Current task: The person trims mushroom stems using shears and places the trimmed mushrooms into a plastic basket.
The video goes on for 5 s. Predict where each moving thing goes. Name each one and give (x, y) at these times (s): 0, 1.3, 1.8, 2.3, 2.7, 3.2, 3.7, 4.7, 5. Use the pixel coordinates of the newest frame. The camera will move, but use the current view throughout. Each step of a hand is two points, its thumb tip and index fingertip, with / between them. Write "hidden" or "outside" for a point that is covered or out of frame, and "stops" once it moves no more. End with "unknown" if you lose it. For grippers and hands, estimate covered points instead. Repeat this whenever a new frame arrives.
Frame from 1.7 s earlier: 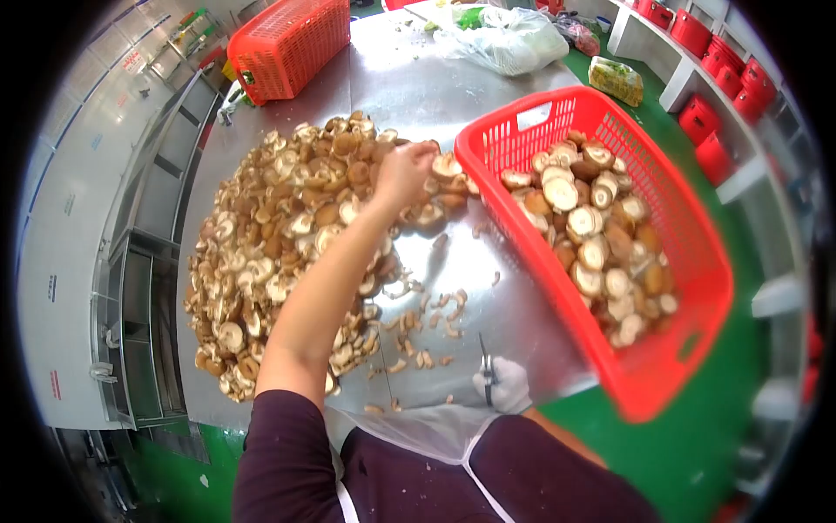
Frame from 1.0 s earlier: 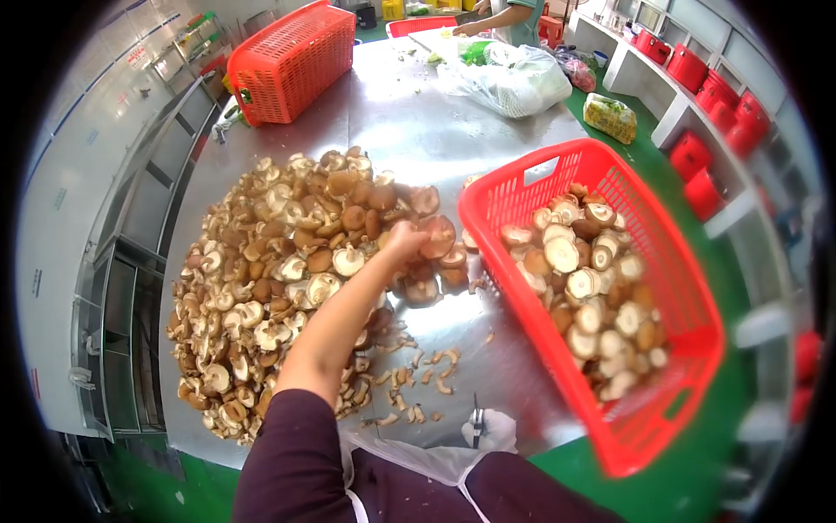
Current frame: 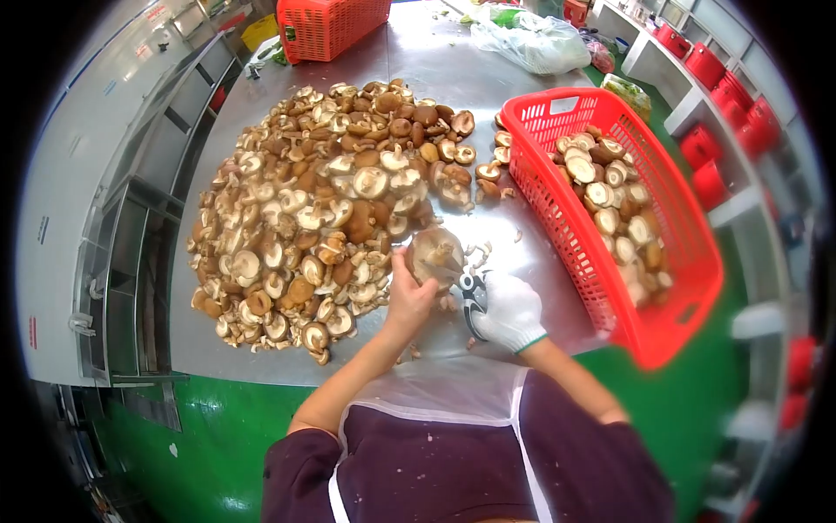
metal shears with black handles: (466, 281) (456, 292) (454, 294) (450, 305) (498, 297) (512, 301) (508, 305) (518, 305) (519, 311)
large shiitake mushroom: (435, 256) (413, 265) (413, 269) (406, 271) (358, 231) (341, 239) (392, 289) (642, 296) (642, 296)
left hand: (430, 277)/(417, 247) (409, 276)/(405, 259) (413, 284)/(409, 261) (405, 283)/(398, 261) (360, 240)/(351, 220) (376, 237)/(378, 252) (409, 246)/(427, 237) (489, 141)/(492, 135) (517, 119)/(517, 110)
right hand: (473, 301)/(489, 292) (464, 310)/(471, 304) (468, 312)/(480, 307) (455, 325)/(466, 315) (488, 314)/(502, 309) (501, 314)/(509, 305) (500, 315)/(508, 309) (506, 311)/(512, 311) (505, 307)/(513, 308)

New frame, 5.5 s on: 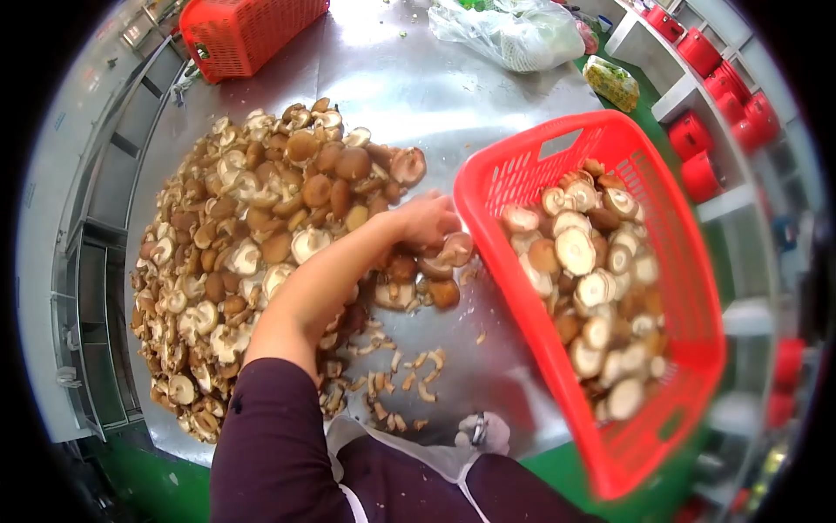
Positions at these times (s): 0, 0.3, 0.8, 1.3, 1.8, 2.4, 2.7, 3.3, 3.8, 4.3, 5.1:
metal shears with black handles: (479, 429) (475, 432) (401, 456) (405, 463) (401, 455) (480, 446) (475, 436) (431, 464) (407, 447) (412, 447) (474, 440)
shiitake mushroom: hidden (391, 298) (340, 418) (345, 435) (358, 433) (352, 400) hidden hidden hidden hidden hidden
shiitake mushroom: hidden (450, 340) (450, 340) (450, 340) (450, 340) (450, 340) (434, 358) (395, 402) (354, 444) (372, 447) hidden
left hand: (446, 240)/(457, 225) (396, 298)/(402, 285) (321, 411)/(323, 397) (347, 447)/(332, 419) (361, 451)/(336, 416) (359, 407)/(340, 372) (525, 390)/(570, 337) (371, 350)/(372, 332) (331, 432)/(340, 409) (349, 434)/(361, 414) (436, 257)/(435, 235)
right hand: (462, 428)/(471, 431) (459, 433)/(469, 437) (411, 474)/(425, 462) (416, 482)/(434, 473) (411, 472)/(429, 465) (468, 459)/(481, 450) (471, 449)/(476, 437) (461, 459)/(462, 450) (417, 465)/(432, 456) (422, 464)/(437, 455) (459, 452)/(473, 447)

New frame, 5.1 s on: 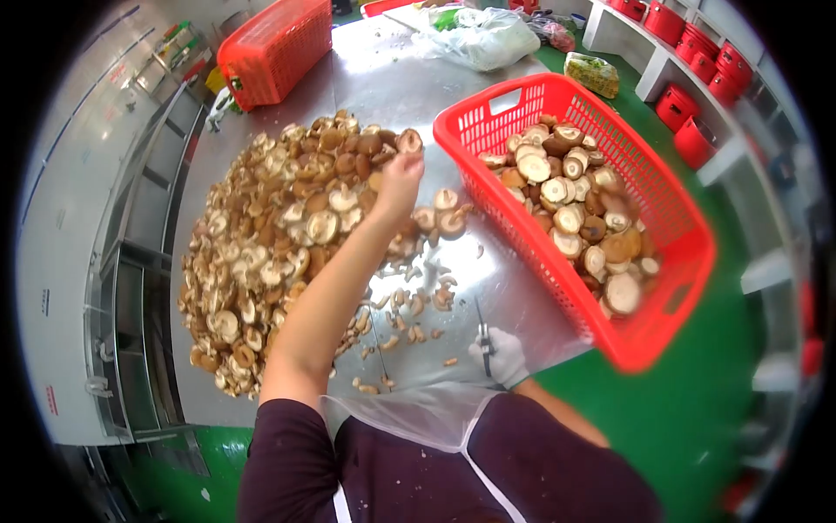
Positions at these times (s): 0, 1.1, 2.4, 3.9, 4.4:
metal shears with black handles: (483, 335) (438, 313) (482, 338) (454, 338) (476, 342)
shiitake mushroom: (445, 200) (385, 273) hidden hidden hidden
shiitake mushroom: (451, 224) (451, 224) (451, 224) (386, 295) hidden
left hand: (423, 165)/(424, 160) (383, 283)/(390, 266) (448, 208)/(446, 190) (384, 292)/(388, 274) (434, 224)/(445, 208)
right hand: (471, 347)/(484, 344) (444, 332)/(457, 323) (474, 349)/(483, 343) (455, 355)/(470, 352) (467, 353)/(477, 351)

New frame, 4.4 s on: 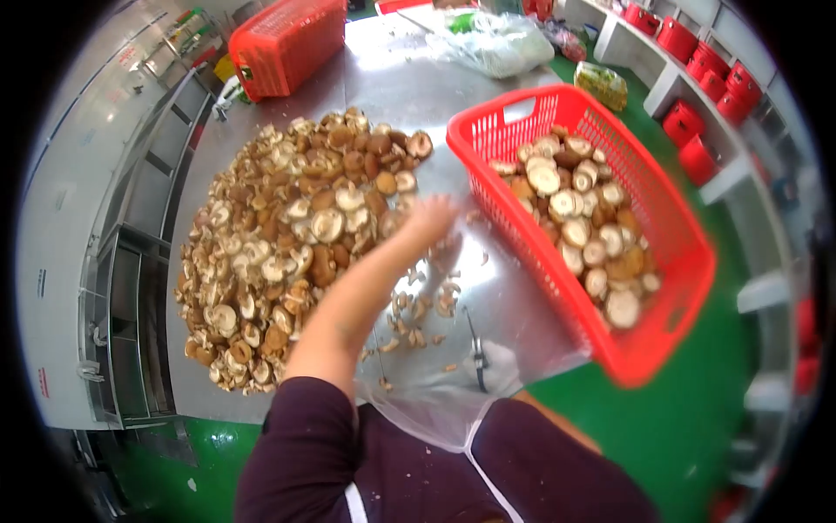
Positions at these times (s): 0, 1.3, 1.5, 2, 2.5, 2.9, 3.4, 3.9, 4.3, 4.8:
metal shears with black handles: (477, 350) (421, 334) (422, 332) (464, 342) (485, 344) (482, 343) (424, 333) (431, 329) (414, 329) (467, 345)
shiitake mushroom: hidden (383, 295) (381, 299) (384, 251) hidden hidden hidden hidden hidden hidden
shiitake mushroom: hidden hidden hidden hidden hidden (379, 242) (367, 294) (391, 302) (377, 313) (424, 226)
left hand: (440, 229)/(453, 213) (369, 298)/(379, 280) (366, 300)/(376, 280) (368, 236)/(381, 221) (418, 236)/(418, 226) (373, 243)/(374, 231) (362, 309)/(356, 275) (379, 317)/(374, 287) (369, 317)/(363, 294) (380, 222)/(409, 202)
right hand: (467, 361)/(478, 359) (426, 354)/(444, 349) (429, 349)/(445, 343) (457, 360)/(474, 359) (471, 355)/(484, 354) (469, 354)/(483, 353) (433, 352)/(450, 344) (440, 348)/(455, 338) (427, 347)/(440, 341) (458, 365)/(474, 363)

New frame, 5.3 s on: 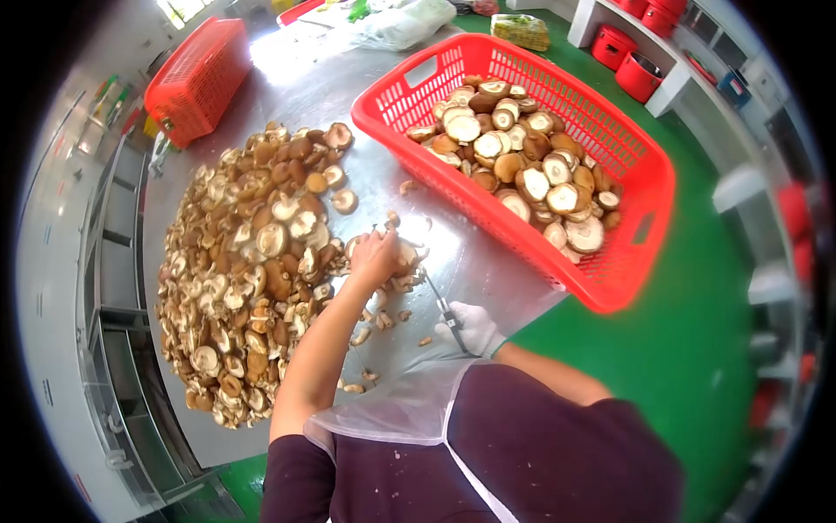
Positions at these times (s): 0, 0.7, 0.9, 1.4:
metal shears with black handles: (445, 311) (405, 312) stops
shiitake mushroom: (401, 256) (352, 293) (360, 296) (363, 310)
left hand: (393, 259)/(391, 239) (361, 304)/(349, 287) (372, 312)/(361, 288) (364, 315)/(371, 303)
right hand: (438, 329)/(449, 323) (416, 330)/(431, 318) (417, 324)/(427, 309) (420, 320)/(431, 310)

